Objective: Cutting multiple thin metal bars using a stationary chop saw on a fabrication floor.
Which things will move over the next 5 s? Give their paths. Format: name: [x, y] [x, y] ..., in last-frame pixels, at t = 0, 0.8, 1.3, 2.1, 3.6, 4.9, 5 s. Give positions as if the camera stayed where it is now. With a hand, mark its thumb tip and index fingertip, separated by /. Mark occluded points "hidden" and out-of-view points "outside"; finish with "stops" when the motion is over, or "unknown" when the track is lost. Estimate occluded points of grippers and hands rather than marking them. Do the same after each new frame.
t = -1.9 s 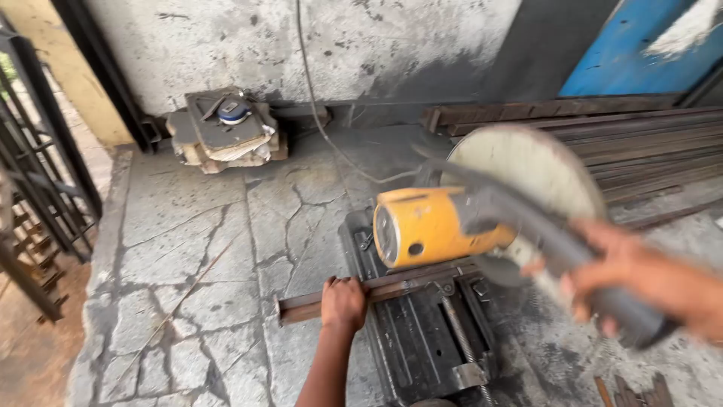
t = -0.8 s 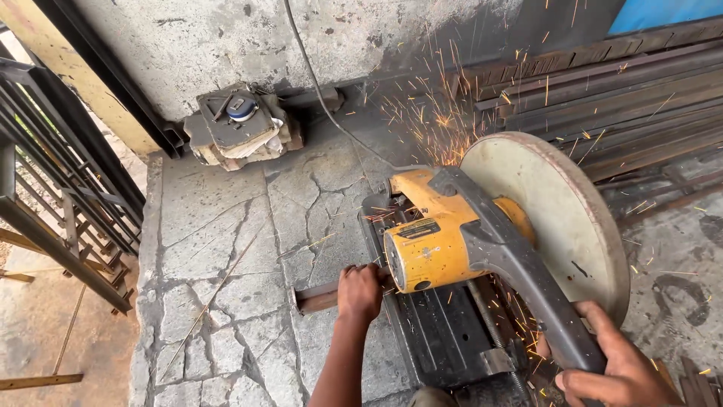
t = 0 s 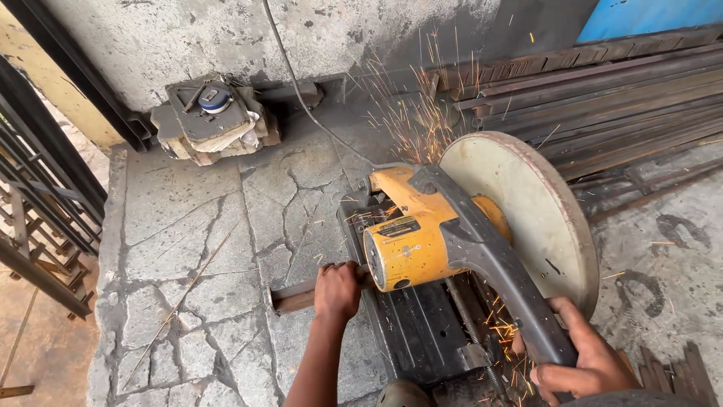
yellow chop saw: [463, 230] [463, 229] [464, 227] [463, 232] [485, 112] stops
short flat steel bar: [364, 275] [363, 274] [363, 273] [364, 274] [373, 258] [449, 230] [455, 219]
long flat steel bar: [655, 194] [653, 197] [665, 187] [666, 189] [685, 195] stops
left hand: [358, 271]/[357, 275] [357, 271]/[357, 277] [358, 268]/[358, 275] [360, 269]/[359, 277] [350, 279]/[352, 268] [463, 248]/[454, 260] [464, 247]/[455, 259]
right hand: [540, 375]/[530, 317] [544, 376]/[533, 316] [543, 374]/[535, 316] [536, 367]/[526, 314] [560, 281]/[560, 236] [467, 194]/[454, 190] [464, 195]/[452, 195]

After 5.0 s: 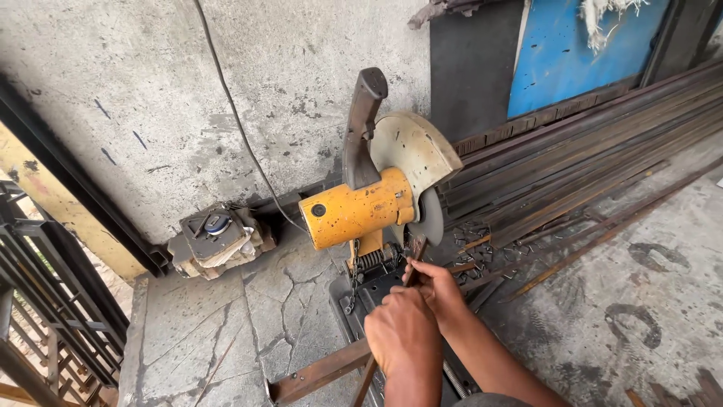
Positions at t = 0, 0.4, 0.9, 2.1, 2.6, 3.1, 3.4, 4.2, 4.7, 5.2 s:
short flat steel bar: [407, 283] [396, 304] [382, 308] hidden [460, 347] [473, 325] [471, 313] [489, 323] [496, 326] [487, 331]
left hand: [407, 301]/[405, 313] [403, 314]/[388, 320] [385, 315]/[385, 310] [398, 173]/[387, 82] [408, 156]/[394, 93] [462, 296]/[419, 262] [469, 317]/[459, 291] [483, 310]/[485, 301] [487, 309]/[494, 302] [480, 307]/[478, 295]

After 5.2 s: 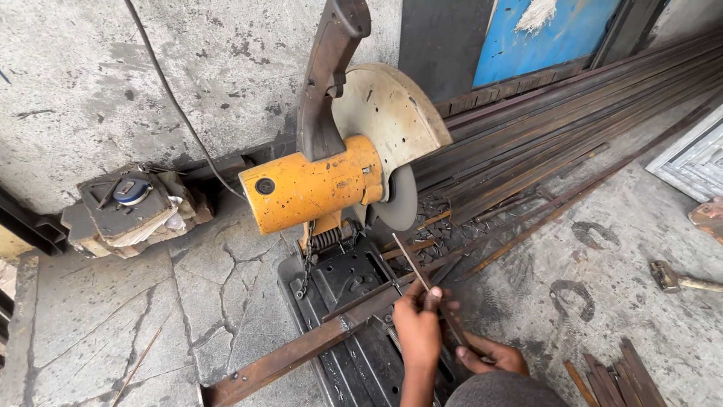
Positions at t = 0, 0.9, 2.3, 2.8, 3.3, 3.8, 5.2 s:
yellow chop saw: [350, 172] [350, 172] [350, 172] [346, 175] [355, 184] [350, 185] [367, 163]
short flat steel bar: [443, 310] [451, 307] outside hidden hidden hidden hidden
long flat steel bar: [554, 205] [554, 205] [554, 205] [549, 219] [532, 174] [524, 186] [356, 291]
left hand: [439, 289]/[437, 275] [443, 289]/[426, 269] [376, 173]/[384, 183] [367, 13]/[357, 46] [381, 40]/[373, 79] [373, 32]/[369, 74] [290, 345]/[283, 331]
right hand: [464, 351]/[462, 340] [475, 339]/[465, 338] outside [443, 270]/[443, 279] [433, 218]/[436, 220] [433, 235]/[438, 237] [467, 236]/[462, 235]

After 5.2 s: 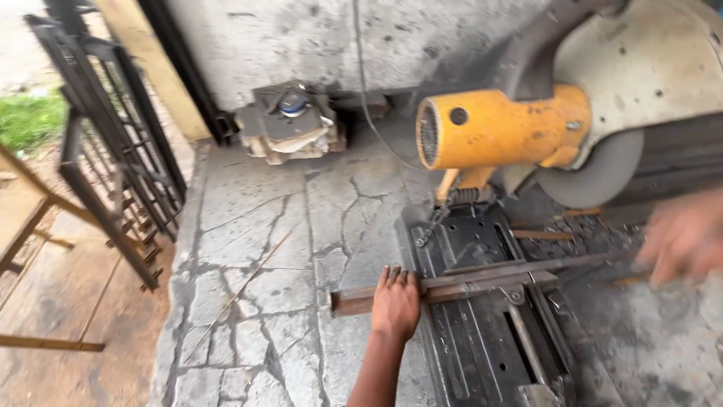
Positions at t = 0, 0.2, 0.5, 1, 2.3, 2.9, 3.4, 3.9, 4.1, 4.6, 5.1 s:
yellow chop saw: [548, 127] [548, 127] [555, 140] [552, 241] [541, 253] [541, 253] [544, 254] [545, 255] [542, 254] [563, 239] [573, 121]
long flat steel bar: [582, 261] [589, 256] [615, 249] outside [425, 291] [420, 287] [420, 287] [415, 288] [411, 288] outside outside
left hand: [412, 285]/[406, 271] [404, 282]/[401, 279] [407, 283]/[403, 280] [410, 287]/[409, 290] [411, 289]/[412, 291] [412, 289]/[411, 289] [407, 291]/[413, 292] [412, 286]/[415, 289] [406, 283]/[412, 291] [419, 286]/[422, 283] [418, 313]/[420, 306]
right hand: [669, 244]/[655, 240] [669, 115]/[671, 115] [612, 61]/[659, 27] [659, 384]/[638, 318] outside/[623, 351] outside/[617, 353] outside/[619, 357] outside/[616, 368] outside/[613, 368] [686, 352]/[668, 288] [489, 325]/[480, 323]

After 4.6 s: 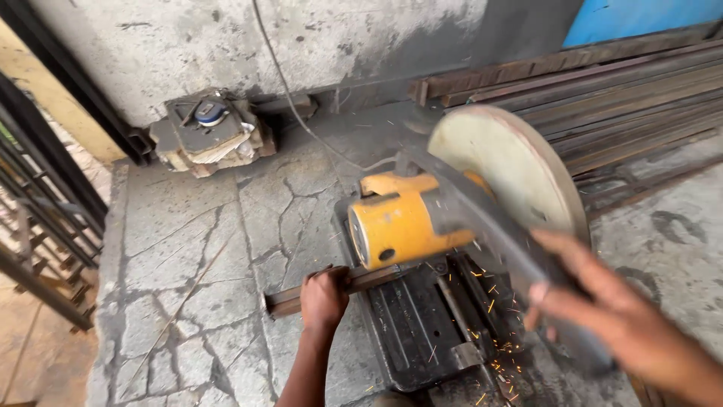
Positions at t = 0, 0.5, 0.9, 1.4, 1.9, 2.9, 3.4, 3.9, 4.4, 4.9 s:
yellow chop saw: [454, 213] [442, 106] [442, 106] [442, 106] [442, 106] [442, 106] [442, 106] [438, 110] [436, 106] [435, 104]
short flat steel bar: [364, 278] [368, 290] [363, 299] [403, 271] [438, 243] [507, 314] [491, 329] [518, 279] [501, 248] [506, 262]
left hand: [345, 276]/[348, 273] [351, 301]/[352, 295] [363, 332]/[348, 309] [401, 312]/[398, 268] [427, 291]/[432, 238] [467, 327]/[494, 306] outside outside outside outside
right hand: [541, 296]/[530, 243] [413, 300]/[408, 300] [402, 301]/[398, 295] [409, 249]/[418, 240] [448, 190]/[441, 191] [507, 349]/[517, 322] [502, 337]/[501, 335] [511, 254]/[504, 243] [484, 214]/[477, 204] [481, 236]/[484, 216]

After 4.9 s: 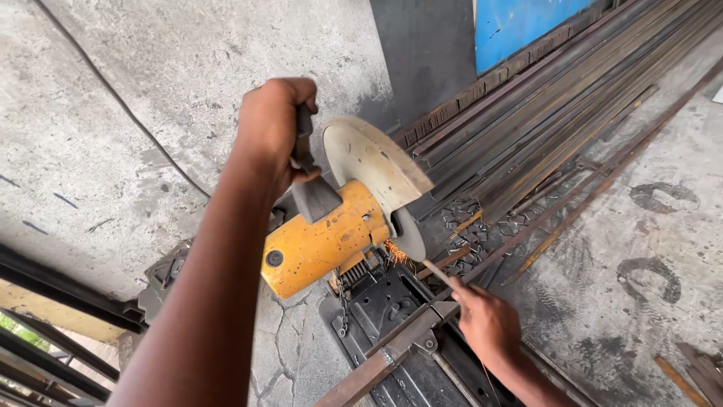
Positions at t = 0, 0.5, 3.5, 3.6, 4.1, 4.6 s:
short flat steel bar: [497, 320] [491, 318] [562, 390] [534, 365] [533, 349] [496, 342]
left hand: [310, 99]/[310, 111] [312, 98]/[309, 112] [284, 112]/[286, 112] [293, 113]/[294, 118] [304, 114]/[303, 118] [305, 106]/[304, 117]
right hand: [462, 300]/[457, 279] [477, 309]/[449, 299] [542, 347]/[540, 375] [514, 320]/[512, 347] [463, 296]/[461, 279] [462, 314]/[460, 294]

